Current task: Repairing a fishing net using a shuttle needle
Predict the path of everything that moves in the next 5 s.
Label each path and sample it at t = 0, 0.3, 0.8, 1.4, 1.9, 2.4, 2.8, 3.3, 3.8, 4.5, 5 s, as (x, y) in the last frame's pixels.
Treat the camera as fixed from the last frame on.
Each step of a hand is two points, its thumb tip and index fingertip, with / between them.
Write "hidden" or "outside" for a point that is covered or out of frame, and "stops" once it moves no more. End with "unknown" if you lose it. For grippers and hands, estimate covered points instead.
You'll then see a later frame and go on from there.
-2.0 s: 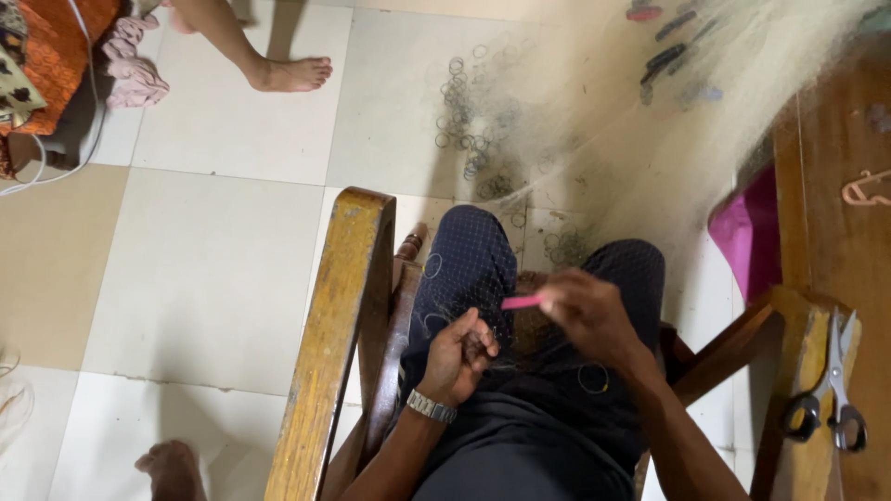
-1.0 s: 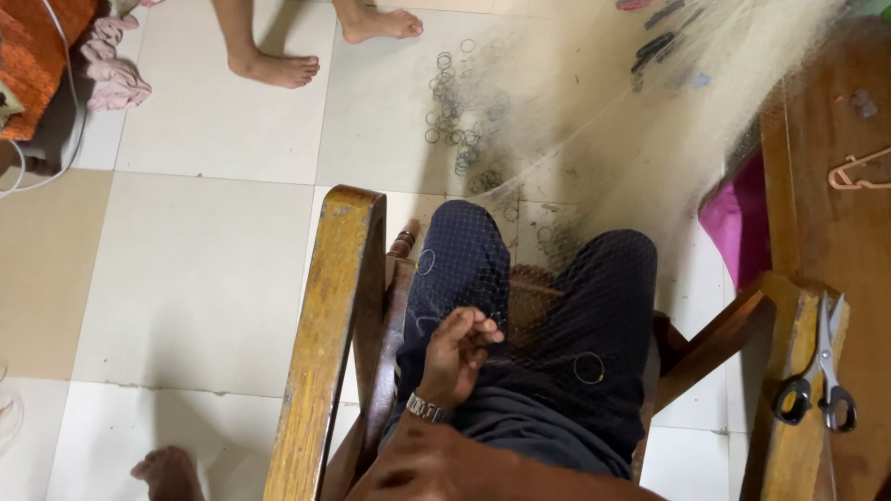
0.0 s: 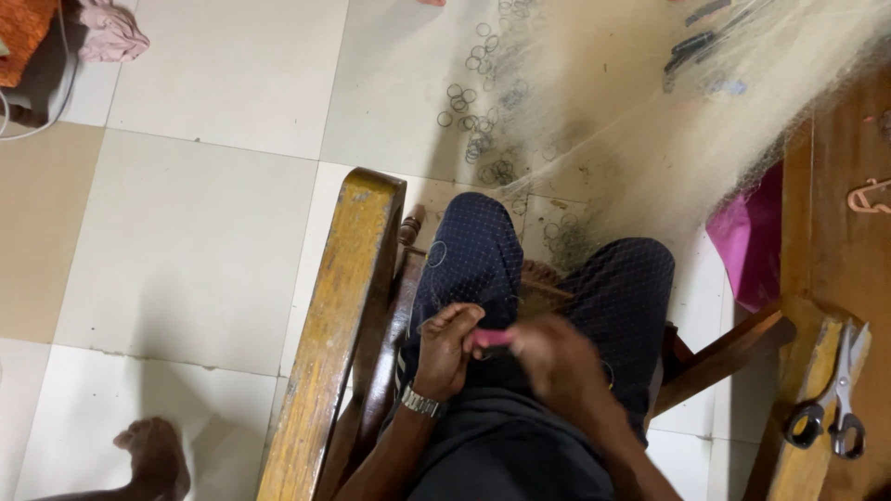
pink shuttle needle: (496, 338) (518, 314) (471, 294) (332, 464) (328, 480) (304, 478) (279, 469) (284, 475) (466, 259) (515, 312) (472, 296)
left hand: (478, 313)/(484, 315) (485, 317)/(490, 319) (485, 319)/(488, 316) (463, 318)/(463, 312) (477, 324)/(463, 326) (481, 316)/(457, 327) (478, 315)/(454, 330) (473, 311)/(450, 331) (497, 315)/(468, 328) (496, 312)/(468, 329) (502, 314)/(478, 326)
right hand: (513, 355)/(502, 347) (530, 321)/(525, 312) (482, 308)/(480, 290) (361, 441)/(358, 439) (335, 486)/(335, 471) (319, 489)/(315, 466) (303, 455)/(294, 454) outside/(304, 463) (480, 265)/(469, 263) (542, 323)/(524, 308) (488, 298)/(480, 297)

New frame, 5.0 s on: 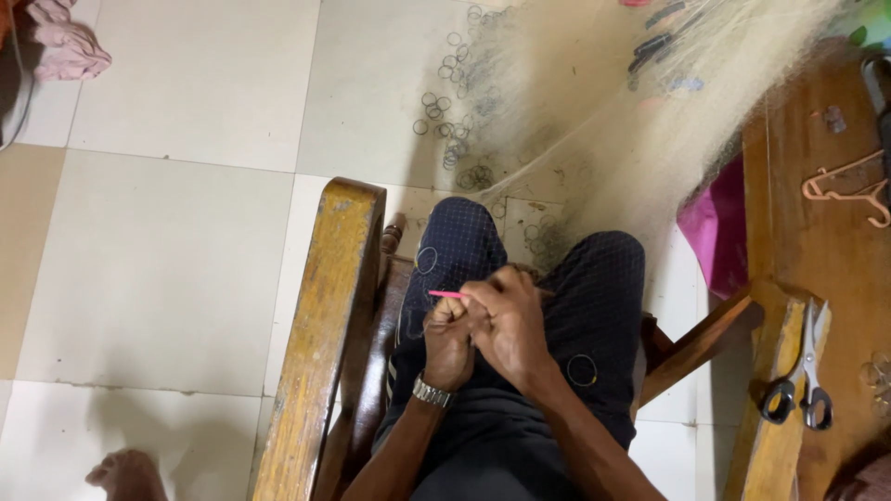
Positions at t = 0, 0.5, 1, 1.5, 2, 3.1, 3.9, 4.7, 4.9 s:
pink shuttle needle: (452, 295) (482, 296) (503, 298) (484, 339) hidden (317, 461) (377, 346) outside outside
translucent fishing net: (617, 125) (606, 120) (611, 125) (617, 129) (615, 129) (597, 121) (603, 121) (598, 125) (595, 125)
left hand: (483, 312)/(460, 325) (482, 307)/(458, 327) (484, 309)/(454, 329) (480, 314)/(452, 330) (468, 330)/(440, 345) (459, 315)/(441, 324) (456, 318)/(446, 330) (451, 331)/(438, 338) (448, 331)/(434, 331)
right hand: (468, 296)/(461, 296) (502, 276)/(503, 286) (520, 278)/(519, 285) (486, 337)/(470, 332) outside (355, 415)/(347, 426) (419, 326)/(400, 333) (323, 487)/(312, 478) (321, 483)/(306, 483)

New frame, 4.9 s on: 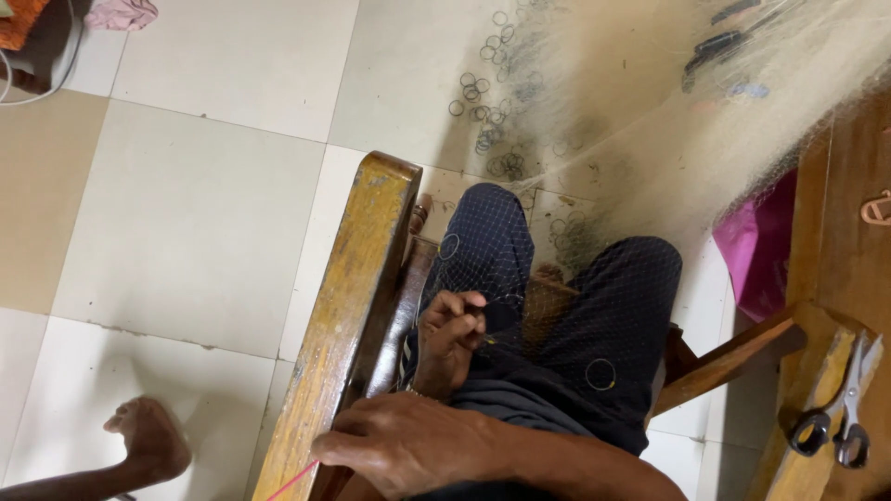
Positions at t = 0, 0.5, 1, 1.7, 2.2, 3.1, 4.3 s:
pink shuttle needle: (302, 473) (323, 454) (472, 282) (511, 277) (479, 309) (470, 424) (675, 387)
translucent fishing net: (651, 118) (649, 115) (644, 112) (641, 114) (648, 113) (657, 117) (672, 126)
left hand: (471, 319)/(457, 318) (486, 319)/(470, 312) (481, 304)/(462, 310) (480, 300)/(463, 309) (482, 301)/(465, 307) (484, 307)/(467, 315) (467, 302)/(469, 319)
right hand: (337, 457)/(322, 455) (372, 432)/(354, 438) (496, 282)/(482, 287) (538, 264)/(524, 264) (499, 282)/(491, 288) (464, 420)/(463, 417) (771, 432)/(733, 401)

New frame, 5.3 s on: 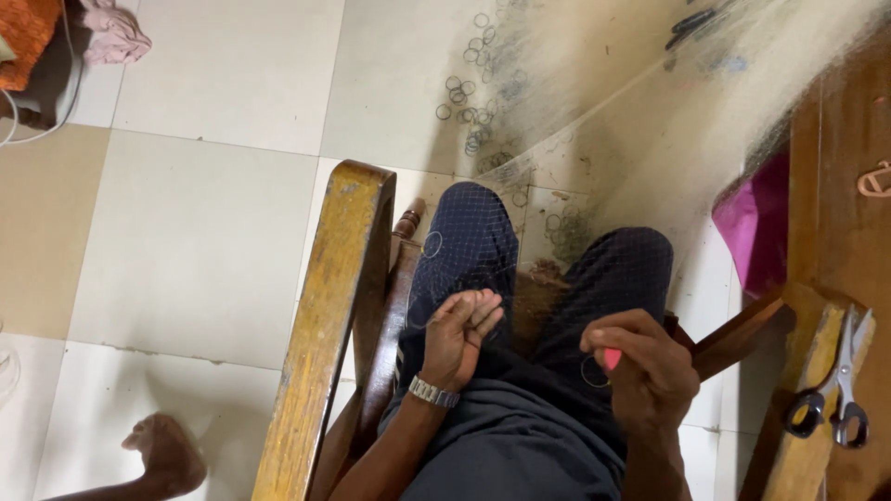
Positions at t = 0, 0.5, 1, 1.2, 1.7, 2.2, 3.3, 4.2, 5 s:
pink shuttle needle: (613, 358) (497, 404) (512, 384) (494, 391) (502, 435) (471, 491) (429, 485) (551, 360) (517, 283)
translucent fishing net: (640, 114) (639, 113) (661, 116) (665, 115) (663, 114) (654, 115) (654, 113) (647, 112) (638, 108)
left hand: (469, 296)/(481, 296) (465, 303)/(466, 311) (485, 307)/(489, 300) (483, 309)/(486, 303) (476, 299)/(474, 301) (489, 284)/(496, 284) (466, 295)/(469, 298) (472, 299)/(455, 289) (482, 306)/(471, 294)
right hand: (601, 341)/(589, 334) (515, 396)/(512, 397) (529, 385)/(529, 382) (511, 386)/(509, 385) (517, 428)/(507, 421) (498, 481)/(480, 467) (462, 466)/(451, 467) (568, 386)/(558, 363) (533, 286)/(526, 286)

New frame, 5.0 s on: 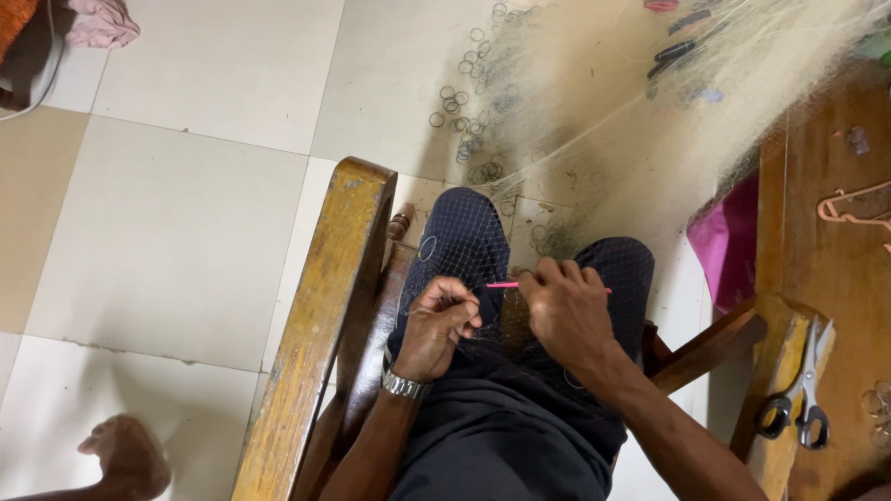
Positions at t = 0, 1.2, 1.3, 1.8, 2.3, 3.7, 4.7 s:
pink shuttle needle: (511, 284) (403, 454) (391, 475) (400, 497) (524, 313) (475, 340) (487, 344)
translucent fishing net: (631, 122) (618, 124) stops
left hand: (476, 306)/(465, 294) (464, 310)/(455, 303) (464, 312)/(455, 303) (474, 314)/(466, 301) (471, 306)/(461, 298) (457, 308)/(456, 305) (475, 309)/(458, 308)
right hand: (526, 288)/(519, 287) (403, 448)/(396, 456) (397, 463)/(389, 468) (404, 483)/(394, 486) (491, 314)/(483, 304) (464, 333)/(476, 340) (473, 330)/(479, 336)

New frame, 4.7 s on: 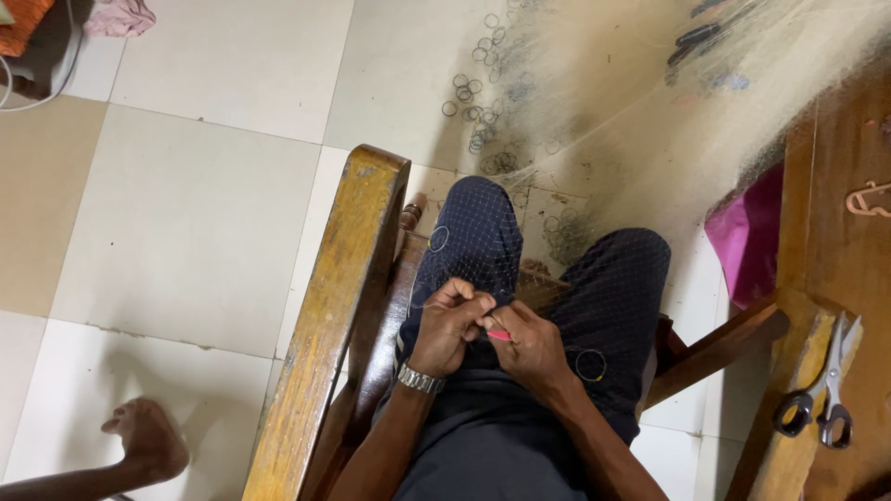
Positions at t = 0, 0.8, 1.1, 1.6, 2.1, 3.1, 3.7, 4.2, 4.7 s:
pink shuttle needle: (500, 334) (421, 451) (372, 473) (308, 412) (297, 415) (520, 316) (514, 310) (492, 288) (493, 261)
right hand: (486, 319)/(492, 326) (429, 445)/(428, 441) (382, 469)/(376, 455) (319, 410)/(328, 401) (332, 397)/(321, 400) (545, 329)/(529, 311) (538, 319)/(526, 304) (509, 307)/(507, 281) (488, 275)/(478, 267)

